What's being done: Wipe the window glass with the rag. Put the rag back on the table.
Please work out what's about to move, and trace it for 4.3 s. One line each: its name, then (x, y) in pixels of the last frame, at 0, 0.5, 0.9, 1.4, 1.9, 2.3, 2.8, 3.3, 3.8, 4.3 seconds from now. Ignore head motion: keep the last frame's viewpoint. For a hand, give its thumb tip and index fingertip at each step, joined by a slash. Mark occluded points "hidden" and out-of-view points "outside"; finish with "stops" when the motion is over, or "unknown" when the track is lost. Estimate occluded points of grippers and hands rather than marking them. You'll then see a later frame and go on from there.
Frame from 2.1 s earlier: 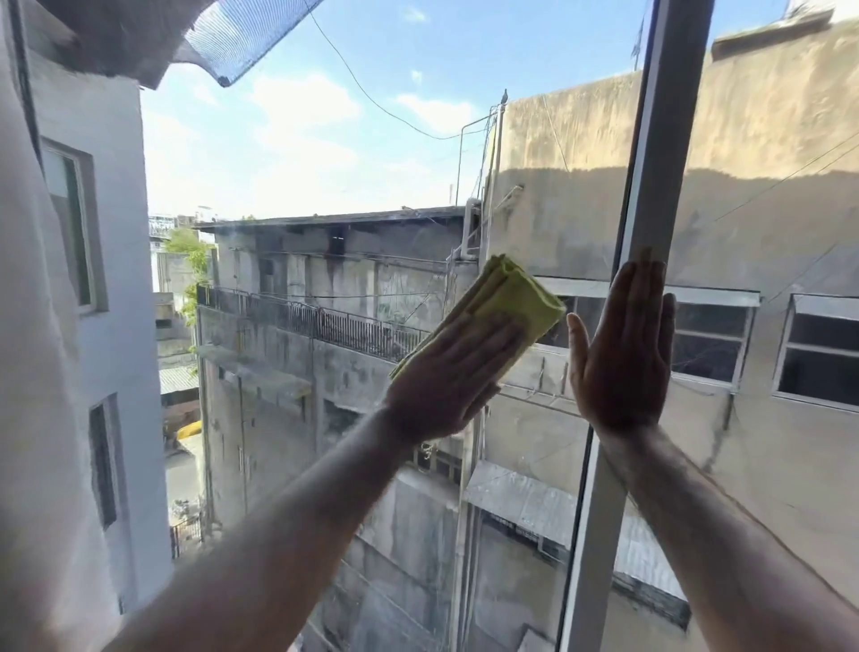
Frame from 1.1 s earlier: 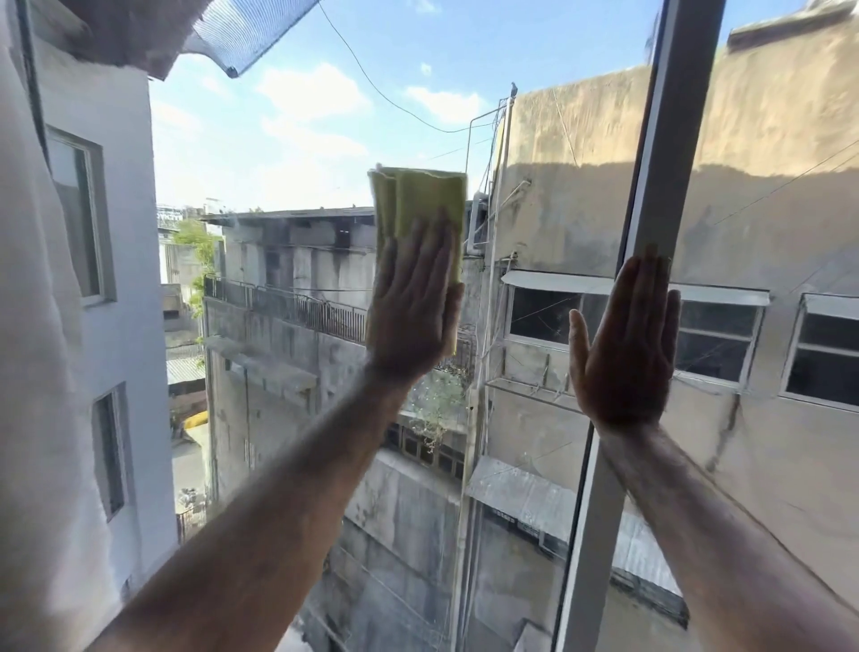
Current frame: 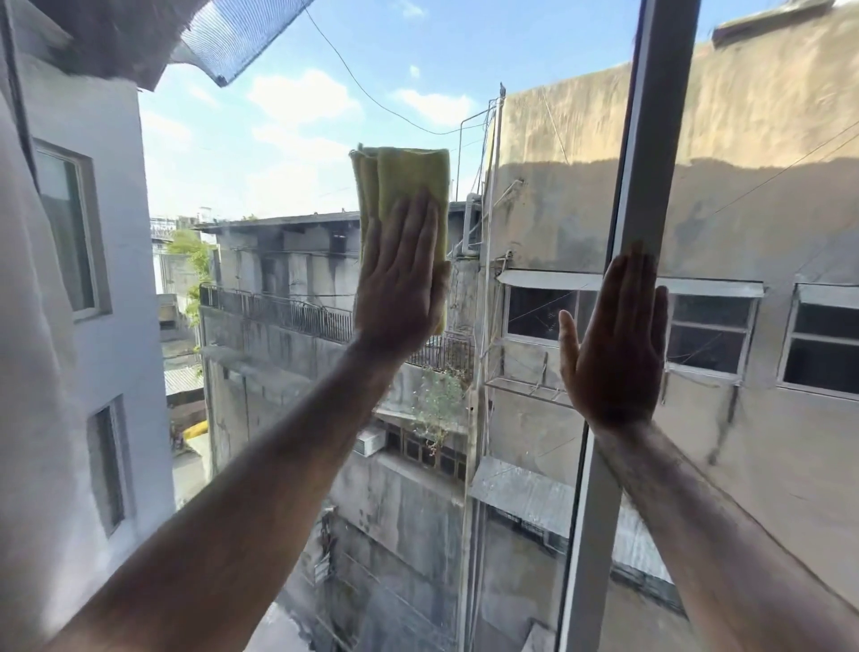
folded green rag: (401, 235) (339, 280) (395, 352) (406, 330) (432, 250) (448, 295) (471, 307) (436, 460) outside outside
left hand: (440, 255)/(422, 205) (379, 293)/(349, 248) (418, 389)/(414, 342) (417, 375)/(425, 329) (478, 293)/(458, 230) (419, 252)/(454, 214) (445, 264)/(441, 229) (387, 451)/(371, 445) outside outside
right hand: (575, 306)/(638, 261) (577, 304)/(638, 259) (577, 304)/(640, 259) (576, 304)/(638, 260) (577, 306)/(638, 259) (576, 307)/(637, 259) (508, 341)/(551, 274) (483, 458)/(486, 451) outside outside

